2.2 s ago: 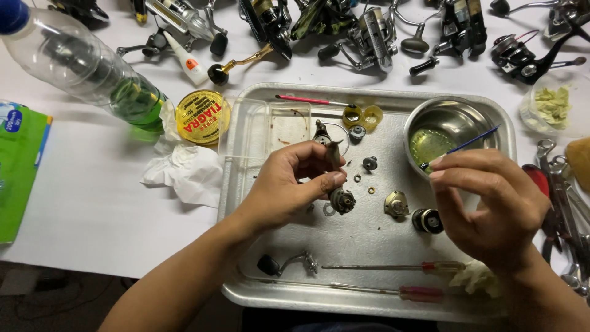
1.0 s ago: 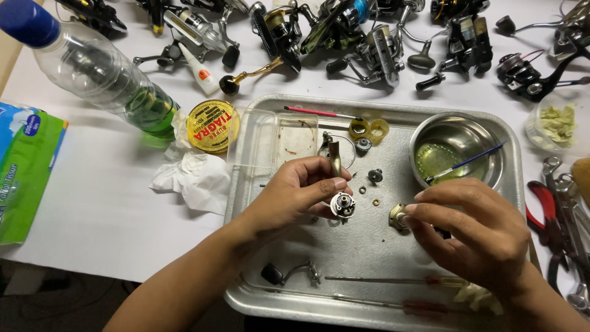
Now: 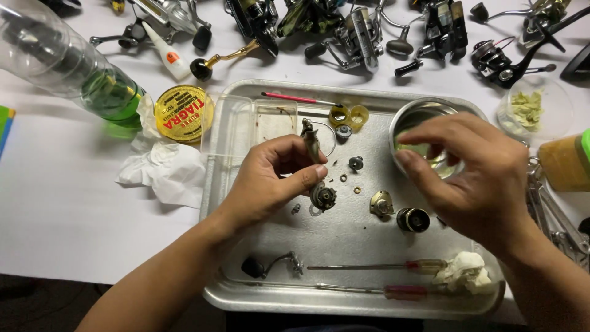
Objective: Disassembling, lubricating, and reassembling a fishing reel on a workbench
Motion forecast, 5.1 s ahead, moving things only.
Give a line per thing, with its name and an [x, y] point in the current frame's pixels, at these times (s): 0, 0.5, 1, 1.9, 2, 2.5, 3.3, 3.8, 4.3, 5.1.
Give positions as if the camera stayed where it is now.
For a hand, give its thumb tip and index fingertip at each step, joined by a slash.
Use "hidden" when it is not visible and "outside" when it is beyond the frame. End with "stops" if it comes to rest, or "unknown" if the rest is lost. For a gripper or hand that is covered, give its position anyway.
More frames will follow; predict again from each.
metal fishing reel body: [318, 177] [320, 184] [322, 184] [321, 185] [321, 185] [322, 185] [328, 194] [331, 199] stops
pink-handled paintbrush: [301, 100] [294, 98] [296, 92] [352, 99] [352, 101] [354, 104] [459, 198] [434, 239] [411, 237] [407, 241]
left hand: [326, 172]/[320, 166] [333, 179]/[321, 176] [331, 178]/[320, 176] [328, 175]/[322, 174] [329, 174]/[324, 174] [330, 176]/[324, 174] [337, 188]/[327, 186] [339, 191]/[328, 190] stops
right hand: [400, 150]/[404, 146] [309, 98]/[307, 96] [306, 97]/[297, 87] [346, 98]/[347, 99] [345, 101]/[346, 101] [342, 106]/[346, 104] [482, 209]/[494, 195] [425, 254]/[442, 241] [406, 249]/[414, 238] [400, 250]/[407, 243]

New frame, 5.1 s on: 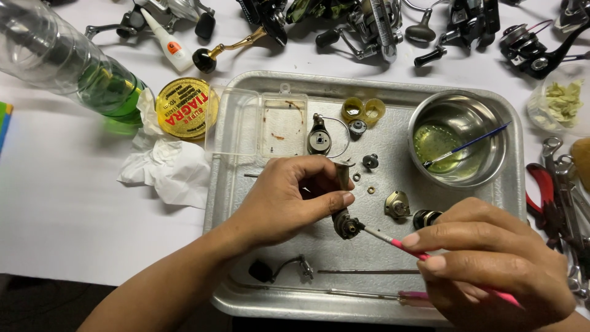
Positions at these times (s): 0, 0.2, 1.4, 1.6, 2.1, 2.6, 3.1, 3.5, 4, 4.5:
pink-handled paintbrush: [431, 261] [431, 261] [431, 251] [428, 259] [417, 265] [423, 260] [419, 277] [421, 272] [431, 258] [429, 248]
left hand: [351, 199]/[340, 195] [352, 200]/[341, 196] [352, 204]/[343, 198] [349, 200]/[340, 197] [350, 202]/[341, 198] [352, 203]/[339, 199] [351, 202]/[337, 198] [352, 203]/[336, 199] [354, 204]/[340, 200] [357, 209]/[345, 205]
right hand: [423, 269]/[431, 262] [424, 272]/[431, 262] [426, 261]/[430, 251] [419, 267]/[426, 258] [408, 277]/[413, 262] [410, 266]/[417, 257] [409, 280]/[409, 274] [413, 282]/[414, 270] [419, 266]/[428, 256] [413, 252]/[425, 247]

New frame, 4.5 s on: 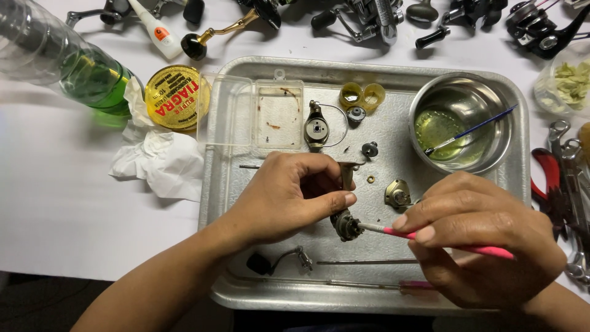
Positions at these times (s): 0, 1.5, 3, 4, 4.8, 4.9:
pink-handled paintbrush: [430, 239] [420, 265] [441, 245] [439, 255] [527, 198] [533, 187]
right hand: [413, 243]/[425, 238] [406, 278]/[410, 262] [427, 255]/[438, 238] [419, 258]/[433, 252] [512, 206]/[545, 186] [557, 193]/[578, 151]

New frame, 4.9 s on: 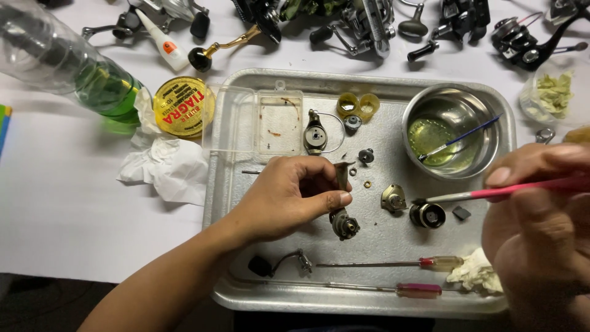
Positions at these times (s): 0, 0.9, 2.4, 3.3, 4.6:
metal fishing reel body: [341, 207] [341, 218] [313, 168] [325, 182] [314, 157]
pink-handled paintbrush: [516, 189] [288, 88] [304, 97] stops
left hand: [350, 200]/[341, 196] [344, 212]/[343, 200] [311, 145]/[320, 139] [325, 164]/[330, 154] [317, 146]/[318, 135]
right hand: [537, 193]/[554, 155] [287, 93]/[286, 85] [444, 169]/[436, 162] [450, 189]/[452, 179] [418, 187]/[417, 189]

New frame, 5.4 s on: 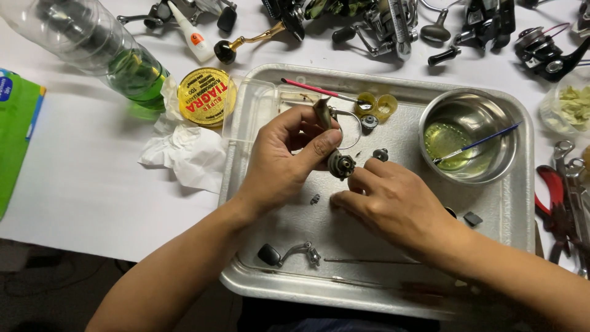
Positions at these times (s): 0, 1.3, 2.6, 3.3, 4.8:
metal fishing reel body: [334, 146] [354, 174] [362, 197] [361, 200] [365, 203]
flat metal retaining ring: hidden [397, 214] [376, 219] [369, 222] [370, 227]
left hand: [338, 136]/[333, 132] [363, 164]/[358, 161] [373, 189]/[362, 185] [370, 192]/[358, 190] [376, 197]/[363, 197]
right hand: [341, 200]/[333, 198] [387, 233]/[411, 186] [370, 232]/[376, 203] [369, 231]/[368, 215] [366, 239]/[376, 219]

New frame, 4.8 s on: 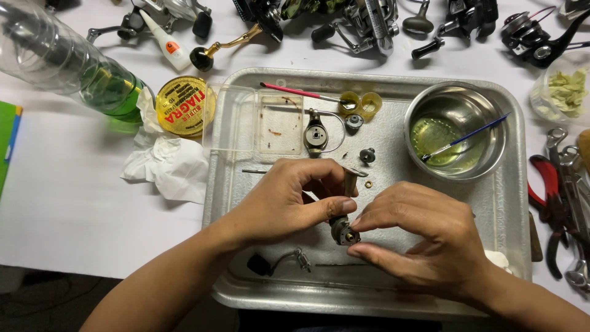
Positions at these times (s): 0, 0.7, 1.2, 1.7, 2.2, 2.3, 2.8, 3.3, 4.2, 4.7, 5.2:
metal fishing reel body: [345, 211] [345, 212] [346, 212] [343, 211] [343, 209] [343, 209] [341, 206] [334, 193] [310, 165] [305, 157] [309, 159]
flat metal retaining ring: [349, 236] [349, 237] [349, 237] [347, 233] [346, 231] [347, 231] [344, 228] [337, 215] [315, 187] [309, 179] [313, 182]
left hand: [355, 205]/[343, 204] [355, 207]/[346, 204] [356, 207]/[346, 204] [355, 204]/[349, 201] [353, 201]/[343, 200] [353, 200]/[345, 199] [352, 198]/[344, 195] [343, 185]/[331, 182] [317, 156]/[314, 151] [312, 149]/[312, 140] [316, 152]/[314, 146]
right hand: [346, 250]/[355, 229] [347, 248]/[355, 230] [346, 246]/[355, 229] [390, 227]/[380, 208] [431, 196]/[410, 213] [432, 196]/[409, 213] [441, 198]/[414, 207] [489, 184]/[458, 194] [467, 178]/[441, 193] [460, 181]/[438, 193] [458, 180]/[435, 192]

